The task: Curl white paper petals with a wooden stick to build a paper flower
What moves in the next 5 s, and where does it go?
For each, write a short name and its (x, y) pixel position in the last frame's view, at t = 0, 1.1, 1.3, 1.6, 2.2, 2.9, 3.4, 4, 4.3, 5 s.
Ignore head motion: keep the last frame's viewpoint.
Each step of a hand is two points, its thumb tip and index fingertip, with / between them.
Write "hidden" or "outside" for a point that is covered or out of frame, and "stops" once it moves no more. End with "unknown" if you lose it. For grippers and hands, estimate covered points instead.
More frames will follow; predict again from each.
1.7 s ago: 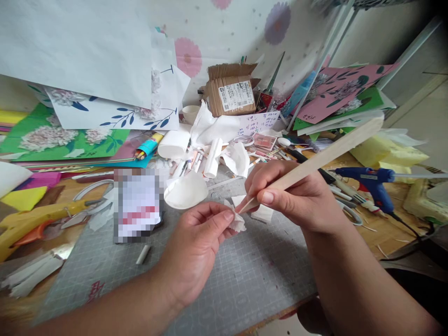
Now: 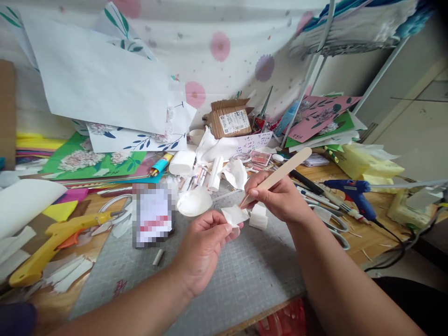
flat wooden craft stick: (277, 175) (207, 162) (227, 154) (241, 165) (235, 170) (249, 172) (253, 176) (256, 176) (256, 175) (259, 178)
white paper petal: (235, 216) (230, 233) (189, 222) (187, 209) (202, 200) (204, 218) (201, 224) stops
left hand: (238, 225)/(228, 230) (223, 247)/(214, 250) (194, 221)/(183, 227) (185, 208)/(176, 215) (195, 211)/(189, 194) (197, 215)/(192, 219) (200, 213)/(197, 222) (203, 216)/(198, 224) (203, 216)/(199, 226) (204, 216)/(199, 222)
right hand: (248, 192)/(250, 194) (188, 189)/(193, 190) (198, 172)/(205, 175) (213, 177)/(214, 182) (219, 172)/(222, 179) (221, 183)/(220, 186) (219, 195)/(216, 192) (217, 198)/(217, 195) (217, 197)/(216, 197) (211, 202)/(213, 202)

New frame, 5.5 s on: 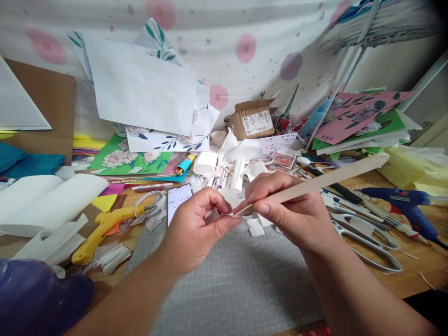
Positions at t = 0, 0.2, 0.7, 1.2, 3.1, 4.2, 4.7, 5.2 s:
flat wooden craft stick: (313, 184) (312, 183) (318, 205) (306, 202) (254, 187) (268, 174) (266, 170) (270, 169)
white paper petal: (236, 218) (236, 215) (231, 203) (228, 204) (196, 200) hidden hidden (152, 270)
left hand: (240, 215)/(224, 217) (238, 211)/(223, 210) (229, 206)/(225, 212) (227, 207)/(224, 213) (200, 197)/(201, 203) unknown
right hand: (253, 207)/(255, 208) (252, 203)/(255, 205) (242, 204)/(241, 207) (240, 204)/(239, 209) (230, 197)/(230, 201) (240, 178)/(240, 184) (242, 173)/(242, 179) (241, 172)/(241, 163)

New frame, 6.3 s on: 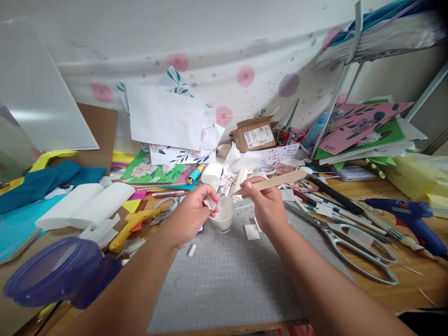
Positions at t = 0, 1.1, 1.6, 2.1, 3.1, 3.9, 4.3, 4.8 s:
flat wooden craft stick: (272, 183) (264, 189) (263, 189) (263, 189) (264, 185) (260, 188) (263, 189) (265, 191)
white paper petal: (210, 203) (212, 208) (212, 207) (212, 208) (217, 206) (209, 203) (217, 214) (217, 215)
left hand: (218, 210)/(217, 203) (217, 207)/(214, 212) (217, 208)/(214, 212) (217, 208)/(214, 213) (210, 201)/(208, 208) (209, 197)/(205, 195) (221, 212)/(221, 213) (221, 212)/(219, 215)
right hand: (245, 182)/(243, 190) (240, 198)/(233, 198) (240, 197)/(233, 199) (238, 198)/(234, 200) (240, 186)/(238, 192) (232, 194)/(231, 203) (241, 194)/(236, 197) (240, 197)/(235, 200)

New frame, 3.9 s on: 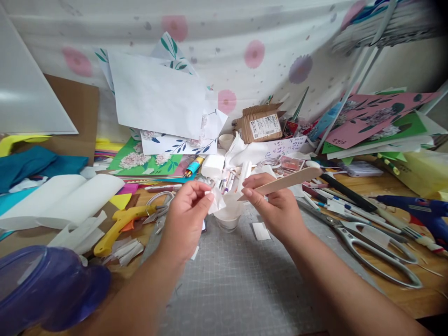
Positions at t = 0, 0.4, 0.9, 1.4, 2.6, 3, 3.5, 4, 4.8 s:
flat wooden craft stick: (281, 184) (301, 186) (305, 189) (306, 190) (311, 189) (312, 189) (313, 190) (317, 194) (322, 202)
white paper petal: (216, 201) (227, 214) (228, 215) (228, 218) (231, 219) (231, 219) (231, 219) (231, 218) (231, 215)
left hand: (215, 193)/(210, 190) (232, 211)/(232, 213) (231, 212)/(229, 216) (236, 217)/(232, 222) (236, 215)/(235, 224) (235, 214)/(234, 225) (235, 216)/(232, 227) (236, 216)/(229, 226) (234, 213)/(216, 228)
right hand: (244, 189)/(243, 200) (266, 192)/(259, 195) (265, 196)/(259, 199) (261, 200)/(255, 202) (267, 200)/(261, 204) (267, 201)/(263, 204) (267, 204)/(263, 205) (262, 207)/(256, 208) (253, 210)/(249, 215)

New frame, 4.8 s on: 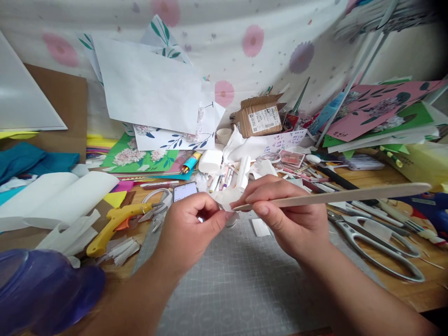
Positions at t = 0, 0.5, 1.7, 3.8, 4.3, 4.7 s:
flat wooden craft stick: (330, 197) (337, 211) (292, 177) (307, 173) (305, 174) (305, 175)
white paper petal: (229, 213) (228, 204) (218, 200) (246, 188) (238, 192) (237, 193)
left hand: (232, 210)/(213, 226) (225, 205)/(232, 216) (209, 195)/(206, 212) unknown
right hand: (252, 207)/(248, 213) (247, 211)/(241, 217) (244, 185)/(241, 196) (261, 175)/(252, 183) (257, 179)/(250, 186) (256, 181)/(249, 188)

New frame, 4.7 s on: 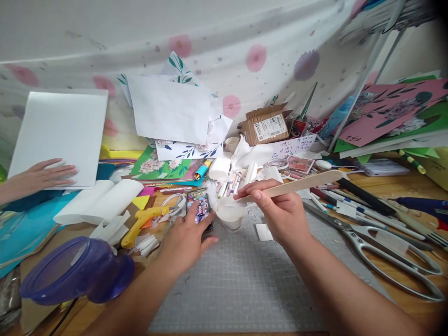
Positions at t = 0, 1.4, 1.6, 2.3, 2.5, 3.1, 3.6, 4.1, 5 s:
flat wooden craft stick: (290, 187) (293, 186) (296, 176) (299, 178) (300, 179) (288, 181) (281, 190) (283, 187) (284, 202)
white paper petal: (234, 201) (244, 199) (243, 190) (242, 198) (243, 198) (238, 201) (229, 210) (234, 225) (218, 217)
right hand: (250, 191)/(244, 197) (254, 187)/(246, 195) (259, 177)/(252, 183) (264, 185)/(258, 189) (262, 186)/(256, 190) (257, 187)/(253, 191) (249, 200)/(242, 200) (256, 201)/(249, 203) (245, 216)/(241, 208)

